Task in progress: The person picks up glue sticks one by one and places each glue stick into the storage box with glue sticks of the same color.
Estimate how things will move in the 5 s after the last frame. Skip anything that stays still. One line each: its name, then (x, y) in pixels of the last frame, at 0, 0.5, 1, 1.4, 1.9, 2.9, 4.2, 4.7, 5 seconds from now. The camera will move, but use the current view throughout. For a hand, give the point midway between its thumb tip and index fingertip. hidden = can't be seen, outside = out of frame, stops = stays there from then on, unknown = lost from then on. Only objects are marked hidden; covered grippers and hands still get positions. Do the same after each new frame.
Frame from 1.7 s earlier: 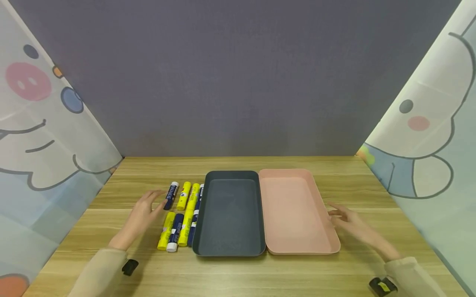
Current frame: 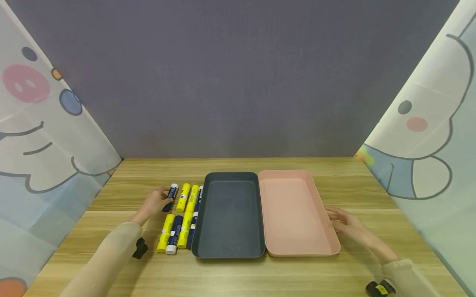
dark blue glue stick: (170, 198) (171, 198) (170, 198) (174, 194) (184, 189) (215, 184) (243, 194) (245, 195) (250, 198)
left hand: (165, 197) (166, 197) (165, 197) (169, 193) (180, 187) (213, 182) (243, 194) stops

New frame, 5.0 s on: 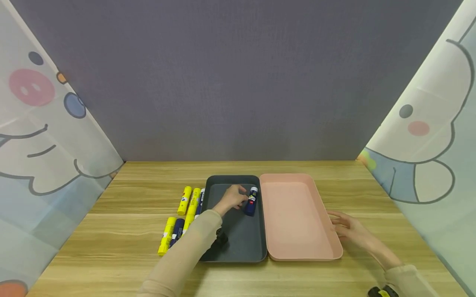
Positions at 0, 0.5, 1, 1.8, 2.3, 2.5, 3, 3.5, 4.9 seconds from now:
left hand: (246, 198) (243, 195) (238, 194) (219, 189) (200, 188) (193, 190) (184, 191) (179, 196) (180, 202)

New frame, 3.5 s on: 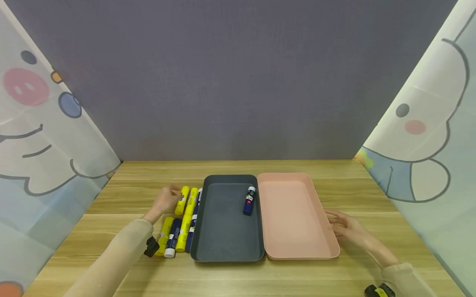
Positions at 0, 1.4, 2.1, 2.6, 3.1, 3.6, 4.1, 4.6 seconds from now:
yellow glue stick: (182, 200) (183, 201) (182, 201) (182, 198) (185, 191) (191, 189) (201, 186) (213, 184)
left hand: (176, 196) (178, 202) (177, 201) (177, 197) (179, 192) (185, 189) (196, 186) (209, 184)

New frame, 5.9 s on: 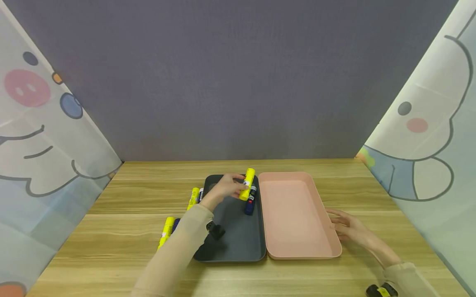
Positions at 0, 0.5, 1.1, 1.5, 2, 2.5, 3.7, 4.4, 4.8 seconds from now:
yellow glue stick: (247, 184) (261, 188) (274, 193) (278, 197) (280, 200) (278, 203) (268, 203) stops
left hand: (246, 185) (260, 189) (274, 194) (281, 198) (284, 203) (282, 207) (279, 203) (277, 197) (271, 197)

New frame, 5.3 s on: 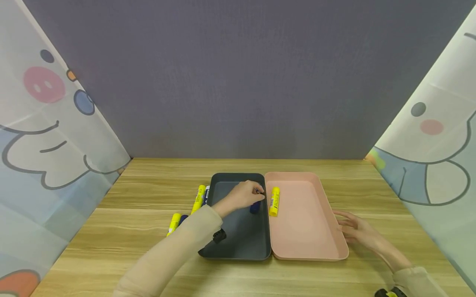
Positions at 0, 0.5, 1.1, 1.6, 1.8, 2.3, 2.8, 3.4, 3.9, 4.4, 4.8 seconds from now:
left hand: (265, 198) (249, 196) (227, 195) (210, 196) (203, 199) (186, 207) (173, 218) (167, 229) stops

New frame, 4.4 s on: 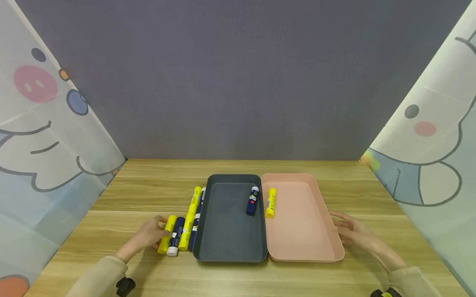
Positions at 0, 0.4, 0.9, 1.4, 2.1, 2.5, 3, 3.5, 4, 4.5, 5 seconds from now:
yellow glue stick: (167, 234) (166, 234) (167, 232) (169, 228) (169, 220) (175, 216) (185, 210) (197, 203) (207, 202) (219, 198) (235, 197)
left hand: (162, 232) (161, 232) (161, 229) (161, 225) (161, 218) (168, 214) (179, 206) (194, 200) (205, 196) (218, 193) (236, 192)

